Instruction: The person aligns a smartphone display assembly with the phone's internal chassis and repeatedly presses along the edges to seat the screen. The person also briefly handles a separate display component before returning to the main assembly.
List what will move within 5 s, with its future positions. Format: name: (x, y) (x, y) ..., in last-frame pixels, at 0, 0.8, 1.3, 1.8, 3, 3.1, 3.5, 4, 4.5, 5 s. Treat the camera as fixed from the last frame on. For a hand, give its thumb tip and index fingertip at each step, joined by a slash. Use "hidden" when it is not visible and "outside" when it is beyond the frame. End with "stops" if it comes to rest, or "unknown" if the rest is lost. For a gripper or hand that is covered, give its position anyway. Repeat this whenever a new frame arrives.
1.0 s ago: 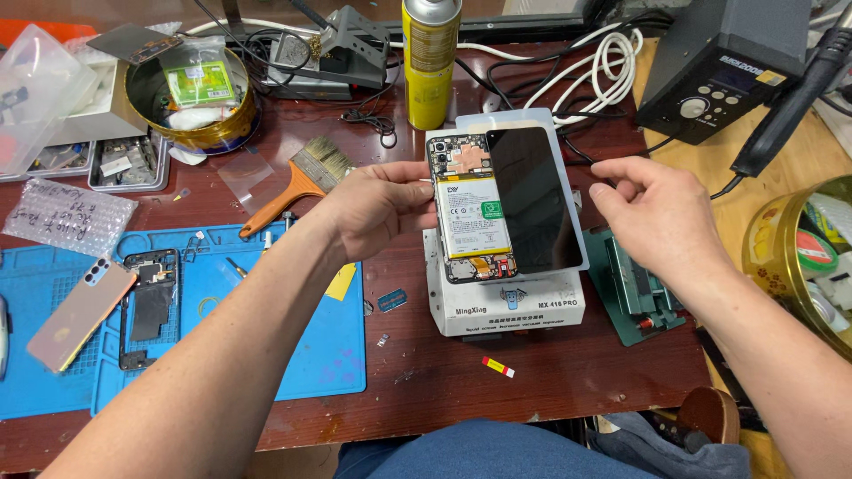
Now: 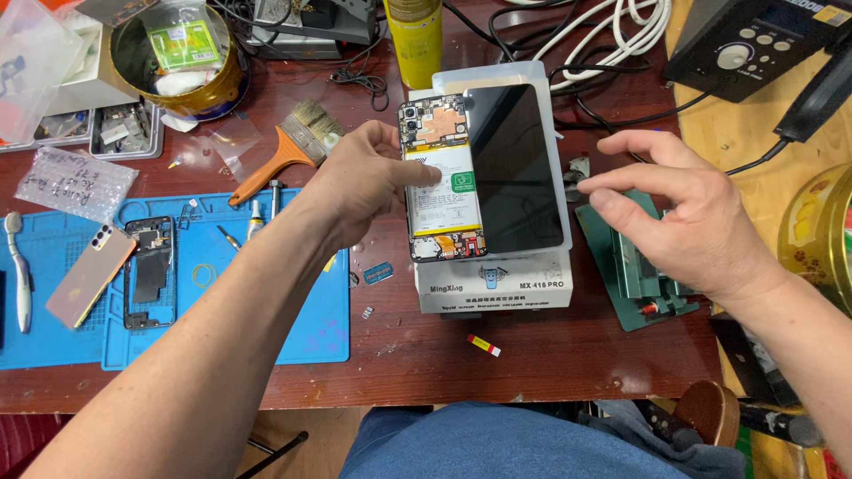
right hand: (598, 203)/(587, 186) (601, 167)/(594, 132) (600, 201)/(592, 167) (542, 263)/(523, 212) (541, 298)/(514, 240) (535, 281)/(511, 228) (586, 174)/(566, 139) (584, 107)/(569, 73) (560, 198)/(544, 192) (541, 113)/(526, 74)

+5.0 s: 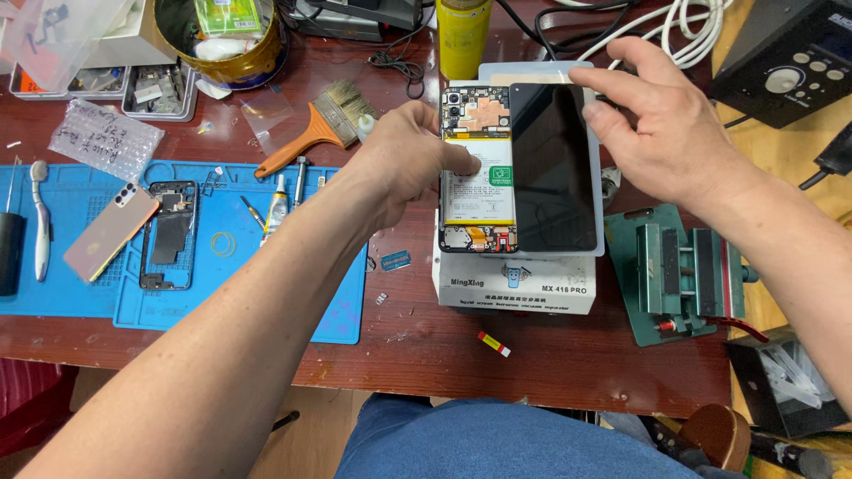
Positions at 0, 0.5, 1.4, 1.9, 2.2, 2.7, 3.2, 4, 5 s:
left hand: (477, 167)/(454, 138) (477, 169)/(452, 141) (479, 170)/(455, 142) (480, 169)/(455, 142) (480, 170)/(453, 142) (480, 168)/(461, 153) (480, 168)/(462, 151) (476, 165)/(472, 141) (487, 168)/(480, 156)
right hand: (589, 113)/(578, 72) (584, 241)/(595, 156) (587, 163)/(632, 68) (562, 230)/(575, 168) (568, 232)/(584, 164) (573, 257)/(575, 194) (573, 215)/(577, 165) (599, 196)/(607, 164) (579, 195)/(588, 159)

